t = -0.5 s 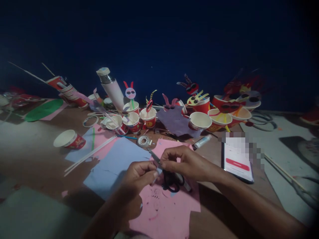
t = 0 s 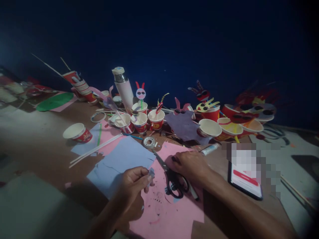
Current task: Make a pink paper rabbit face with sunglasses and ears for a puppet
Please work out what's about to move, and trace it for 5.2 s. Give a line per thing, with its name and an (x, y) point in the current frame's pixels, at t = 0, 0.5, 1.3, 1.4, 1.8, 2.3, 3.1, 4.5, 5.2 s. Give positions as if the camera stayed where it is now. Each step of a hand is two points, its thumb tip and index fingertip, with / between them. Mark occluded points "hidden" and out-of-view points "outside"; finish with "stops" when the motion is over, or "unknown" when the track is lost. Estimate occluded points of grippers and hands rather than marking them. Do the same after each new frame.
black-handled scissors: (170, 176) (170, 176) (170, 176) (170, 176) (170, 176) (170, 176) (183, 162) (172, 154) (172, 154)
small blue paper ear strip: (152, 173) (160, 166) (165, 176) (165, 177) (166, 174) (159, 170) (149, 170) hidden hidden
small blue paper ear strip: (151, 174) (158, 167) (158, 180) (159, 178) (165, 179) (158, 172) hidden hidden hidden
left hand: (153, 177)/(151, 184) (163, 170)/(163, 173) (159, 173)/(164, 172) (160, 169)/(163, 173) (165, 176)/(161, 179) (156, 172)/(156, 174) (157, 169)/(158, 173) (155, 179)/(161, 178) (157, 177)/(163, 173)
right hand: (175, 160)/(180, 162) (166, 162)/(169, 167) (166, 163)/(166, 166) (166, 164)/(165, 167) (164, 175)/(161, 166) (168, 160)/(168, 162) (181, 157)/(182, 156) (165, 162)/(164, 162) (168, 169)/(163, 166)

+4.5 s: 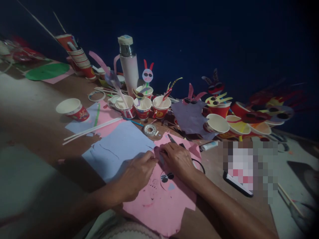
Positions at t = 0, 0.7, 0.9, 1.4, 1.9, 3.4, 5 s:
small blue paper ear strip: hidden hidden hidden (156, 162) (161, 157) (160, 153) (168, 155)
left hand: (153, 166)/(159, 166) (154, 164)/(161, 161) (154, 156)/(160, 151) (159, 146)/(164, 141) (156, 145)/(162, 139) (154, 167)/(163, 161) (168, 174)/(170, 162)
right hand: (164, 151)/(162, 151) (166, 158)/(162, 154) (172, 158)/(167, 154) (172, 158)/(168, 158) (161, 161)/(166, 169) (166, 159)/(163, 160) (197, 204)/(192, 209)

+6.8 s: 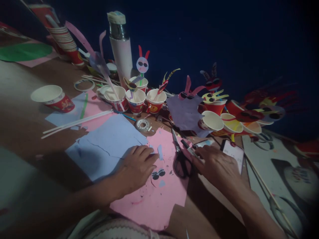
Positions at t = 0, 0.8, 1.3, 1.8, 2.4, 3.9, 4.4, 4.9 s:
white marker pen: (195, 155) hidden hidden hidden (167, 150) (151, 144) (150, 144) (155, 145)
black marker cap: (184, 143) (154, 178) (150, 178) (147, 178) hidden hidden hidden hidden
left hand: (154, 165)/(159, 158) (160, 181)/(166, 176) outside (149, 183)/(154, 184) (145, 159)/(152, 163) (156, 164)/(158, 160) stops
right hand: (193, 154)/(196, 153) (191, 212)/(174, 180) unknown

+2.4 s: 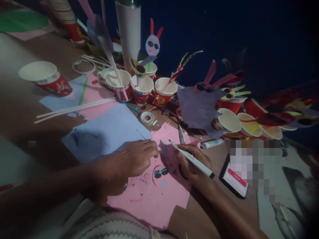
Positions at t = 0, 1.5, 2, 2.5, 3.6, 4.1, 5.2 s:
white marker pen: (193, 160) (190, 155) (187, 155) (190, 153) (191, 154) (189, 155) (188, 156)
left hand: (148, 156)/(155, 160) (159, 161)/(162, 157) stops
right hand: (180, 153)/(178, 148) (177, 152)/(177, 149) (175, 151)/(174, 148) (178, 150)/(178, 147) (178, 152)/(178, 148) (177, 151)/(176, 150) (176, 153)/(176, 154)

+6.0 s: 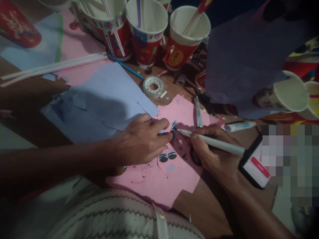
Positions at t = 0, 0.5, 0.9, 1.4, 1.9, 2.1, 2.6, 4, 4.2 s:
white marker pen: (212, 141) (216, 143) (212, 144) (216, 143) (217, 143) (220, 144) (200, 152) (211, 146) (215, 145)
left hand: (165, 143)/(168, 138) (165, 143)/(168, 138) (166, 143)/(169, 138) (165, 142)/(168, 138) (165, 142)/(169, 138) (165, 142)/(168, 138) (165, 142)/(160, 144) (165, 147)/(168, 141) (165, 146)/(168, 142)
right hand: (192, 134)/(192, 135) (193, 135)/(193, 136) (190, 136)/(191, 139) (194, 135)/(194, 137) (194, 135)/(195, 138) (196, 137)/(198, 132) (184, 143)/(175, 137) (192, 139)/(189, 141) (194, 138)/(192, 139)

